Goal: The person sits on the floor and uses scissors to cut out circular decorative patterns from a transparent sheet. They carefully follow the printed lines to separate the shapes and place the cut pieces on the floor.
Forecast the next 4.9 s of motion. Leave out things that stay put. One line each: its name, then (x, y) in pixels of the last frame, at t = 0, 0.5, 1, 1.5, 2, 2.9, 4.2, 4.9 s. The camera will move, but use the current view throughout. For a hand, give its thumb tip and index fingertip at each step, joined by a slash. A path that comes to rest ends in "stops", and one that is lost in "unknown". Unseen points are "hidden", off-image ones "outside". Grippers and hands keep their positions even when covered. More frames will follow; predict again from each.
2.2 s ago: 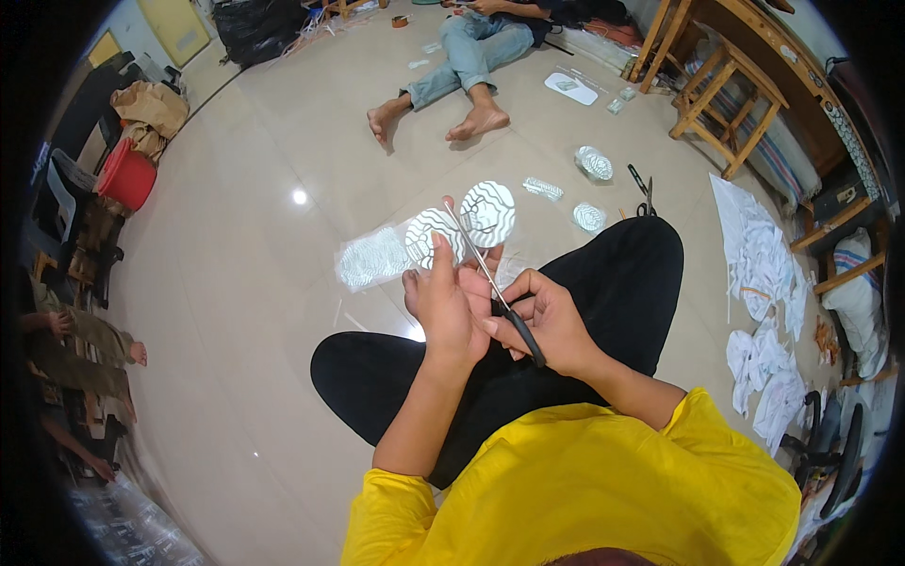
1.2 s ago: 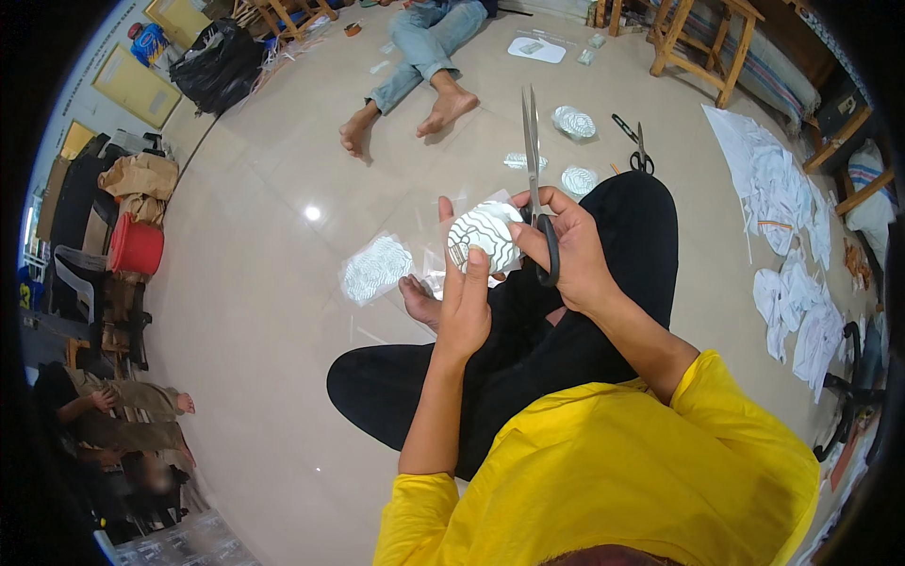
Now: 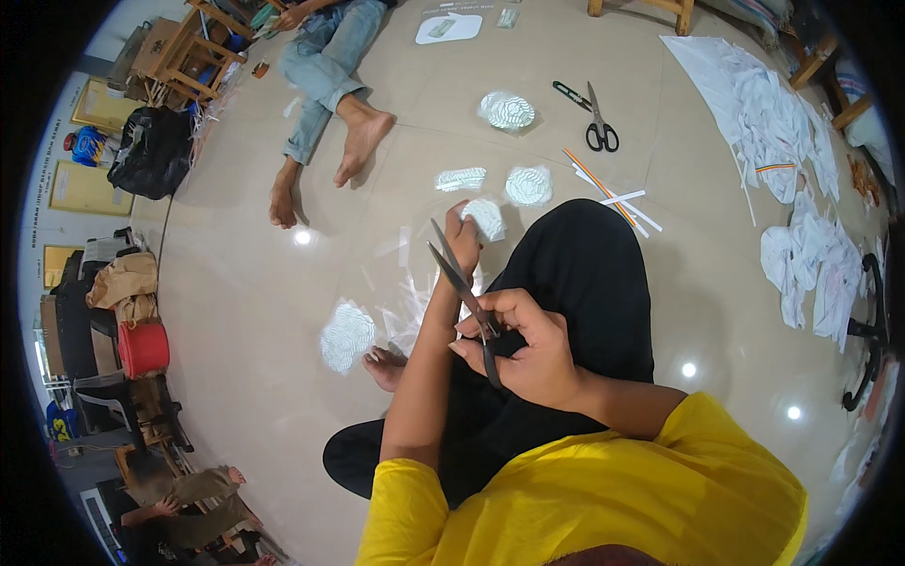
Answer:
black-handled scissors: (474, 307) (468, 298) (470, 297) (471, 295) (497, 307) (495, 298) (367, 341) (431, 397)
clear film with two round silver patterns: (484, 219) (502, 184) (501, 183) (529, 184) stops
clear film with two round silver patterns: hidden hidden hidden hidden hidden (360, 316) (330, 374) (316, 376)
left hand: (468, 215)/(469, 203) (493, 188)/(484, 178) (497, 193)/(501, 192) (524, 198)/(543, 204) (538, 201)/(551, 204) (374, 331)/(350, 310) (315, 377)/(314, 351) (304, 379)/(306, 359)
right hand: (462, 347)/(480, 306) (462, 340)/(475, 300) (463, 338)/(477, 298) (465, 333)/(482, 295) (473, 331)/(479, 291) (474, 314)/(481, 282) (360, 372)/(356, 336) (440, 431)/(428, 408)

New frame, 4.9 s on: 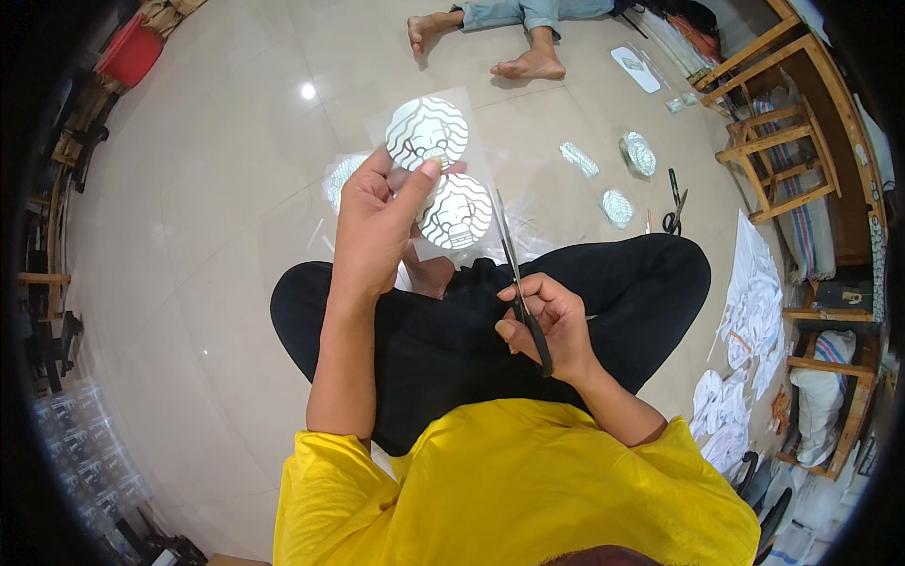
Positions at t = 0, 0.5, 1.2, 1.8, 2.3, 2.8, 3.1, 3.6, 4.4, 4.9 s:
black-handled scissors: (519, 289) (522, 290) (523, 289) (526, 282) (527, 267) (529, 251) (529, 242) (534, 229) (615, 164) (586, 183)
clear film with two round silver patterns: (441, 171) (445, 173) (445, 174) (457, 182) (471, 191) (477, 198) (481, 201) (485, 211) (533, 189) (477, 161)
left hand: (436, 159)/(437, 148) (442, 162)/(441, 150) (442, 162)/(443, 150) (455, 171)/(453, 162) (470, 177)/(469, 159) (476, 185)/(477, 167) (479, 190)/(480, 168) (483, 200)/(487, 170) (462, 184)/(487, 147) (456, 168)/(473, 162)
right hand: (496, 329)/(504, 297) (501, 326)/(507, 298) (502, 327)/(510, 303) (503, 318)/(511, 295) (502, 300)/(512, 278) (500, 288)/(514, 269) (500, 285)/(513, 261) (512, 267)/(517, 244) (573, 167)/(592, 152) (536, 204)/(562, 179)

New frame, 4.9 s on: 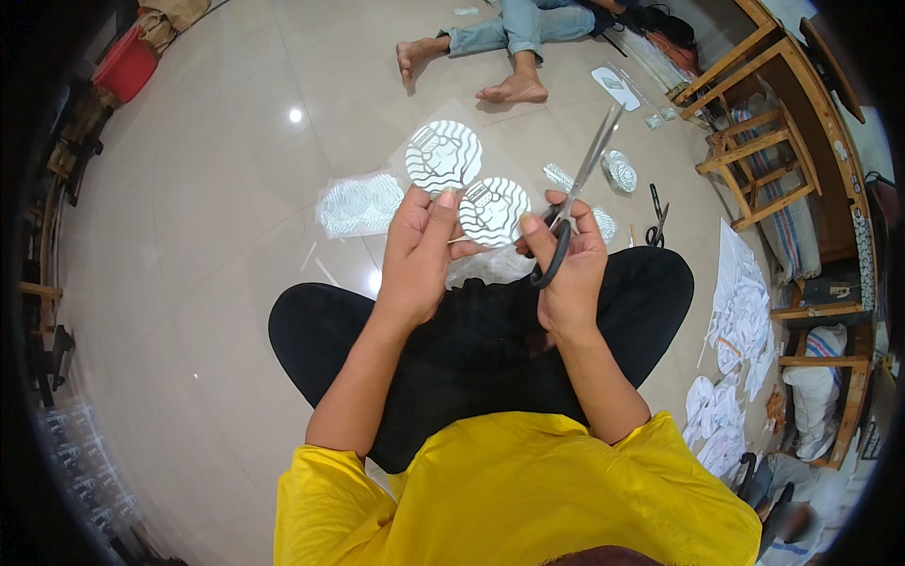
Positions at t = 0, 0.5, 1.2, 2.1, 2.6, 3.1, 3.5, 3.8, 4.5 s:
black-handled scissors: (570, 201) (534, 257) (513, 294) (515, 283) (515, 284) (519, 277) (522, 263) (525, 256) (527, 242)
clear film with two round silver patterns: (468, 184) (440, 182) (442, 183) (452, 188) (452, 192) (464, 199) (473, 206) (480, 213) (485, 222)
left hand: (449, 191)/(464, 185) (447, 192)/(443, 161) (448, 193)/(439, 159) (457, 199)/(452, 168) (435, 182)/(452, 177) (450, 191)/(466, 183) (457, 199)/(469, 196) (462, 201)/(476, 199) (471, 212)/(486, 203)
right hand: (524, 222)/(547, 198) (500, 287)/(515, 255) (496, 331)/(501, 307) (495, 320)/(502, 297) (495, 319)/(502, 298) (497, 312)/(505, 290) (499, 299)/(510, 282) (502, 293)/(512, 274) (509, 273)/(512, 252)

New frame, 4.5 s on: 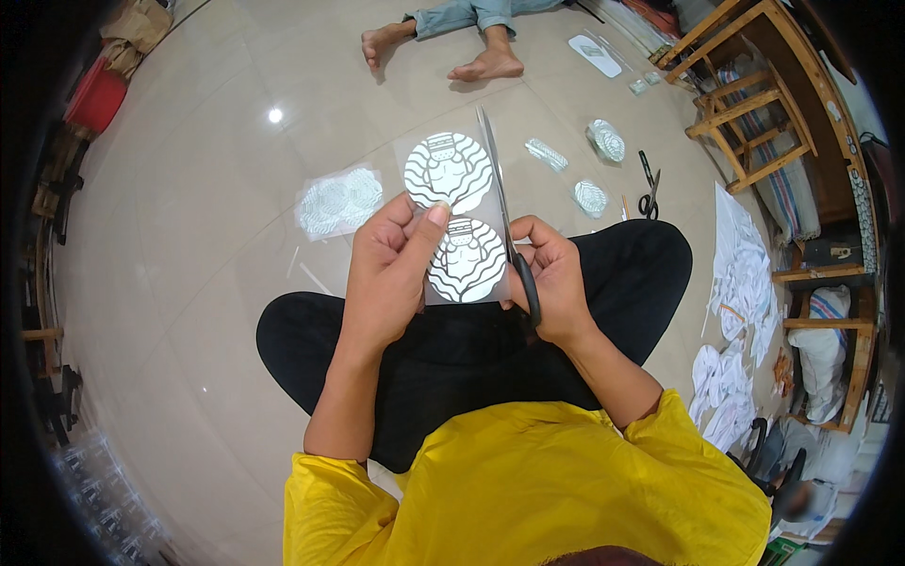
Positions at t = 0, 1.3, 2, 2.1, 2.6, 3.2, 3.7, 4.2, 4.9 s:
black-handled scissors: (508, 231) (535, 140) (480, 295) (474, 291) (474, 279) (475, 277) (479, 272) (485, 266) (482, 260)
clear film with two round silver patterns: (457, 216) (429, 184) (414, 165) (420, 169) (433, 175) (436, 174) (445, 182) (459, 187) (469, 192)
left hand: (440, 208)/(457, 195) (382, 194)/(406, 164) (362, 187)/(390, 150) (371, 186)/(400, 149) (377, 194)/(412, 153) (381, 196)/(415, 154) (392, 199)/(424, 158) (405, 203)/(430, 166) (413, 205)/(439, 168)
right hand: (490, 265)/(492, 242) (498, 175)/(504, 138) (467, 341)/(469, 312) (463, 337)/(463, 307) (459, 323)/(462, 295) (462, 322)/(465, 297) (465, 316)/(469, 294) (463, 308)/(475, 288) (464, 297)/(472, 282)

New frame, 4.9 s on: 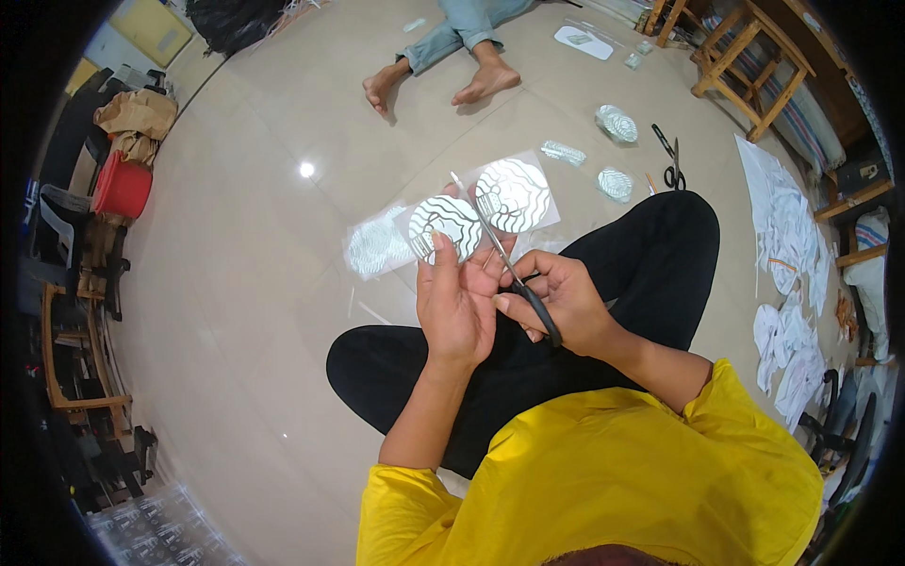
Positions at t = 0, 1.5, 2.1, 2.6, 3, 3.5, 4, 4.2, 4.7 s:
black-handled scissors: (511, 267) (603, 213) (630, 204) (601, 211) (603, 207) (625, 201) (618, 198) (615, 199) (606, 200)
clear film with two round silver patterns: (478, 212) (592, 228) (583, 170) (595, 182) (604, 184) (615, 184) stops
left hand: (434, 233)/(453, 196) (545, 229)/(561, 228) (554, 177)/(562, 183) (580, 189)/(579, 194) (594, 194)/(602, 199) (598, 202)/(596, 217) (389, 252)/(369, 219) (387, 250)/(368, 222) (383, 250)/(367, 232)
right hand: (500, 304)/(506, 289) (579, 219)/(591, 194) (607, 198)/(634, 183) (579, 217)/(598, 197) (582, 218)/(596, 197) (596, 215)/(607, 195) (593, 208)/(599, 194) (591, 208)/(597, 194) (584, 207)/(591, 197)

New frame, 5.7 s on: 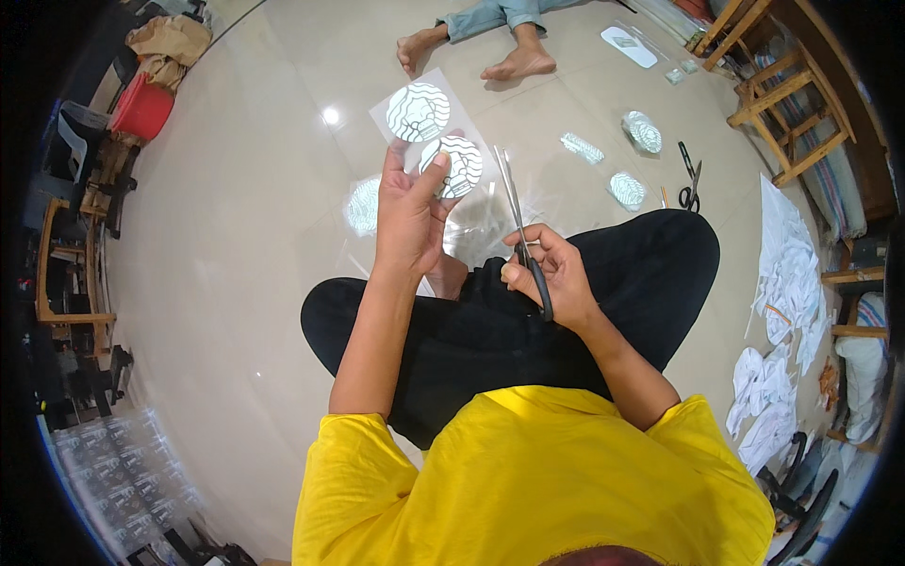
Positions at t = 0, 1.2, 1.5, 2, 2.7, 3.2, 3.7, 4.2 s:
black-handled scissors: (523, 243) (522, 252) (521, 251) (524, 244) (524, 246) (528, 236) (534, 232) (538, 227)
clear film with two round silver patterns: (434, 140) (441, 147) (438, 146) (451, 151) (458, 169) (472, 178) (483, 187) (491, 195)
left hand: (444, 153)/(424, 123) (450, 163)/(425, 131) (448, 164)/(425, 129) (458, 170)/(439, 130) (447, 164)/(429, 140) (463, 174)/(447, 145) (475, 185)/(461, 151) (483, 187)/(471, 159)
right hand: (503, 274)/(509, 244) (505, 282)/(509, 262) (504, 283)/(510, 264) (506, 275)/(512, 256) (507, 278)/(512, 257) (508, 269)/(515, 251) (511, 263)/(519, 248) (515, 260)/(524, 240)

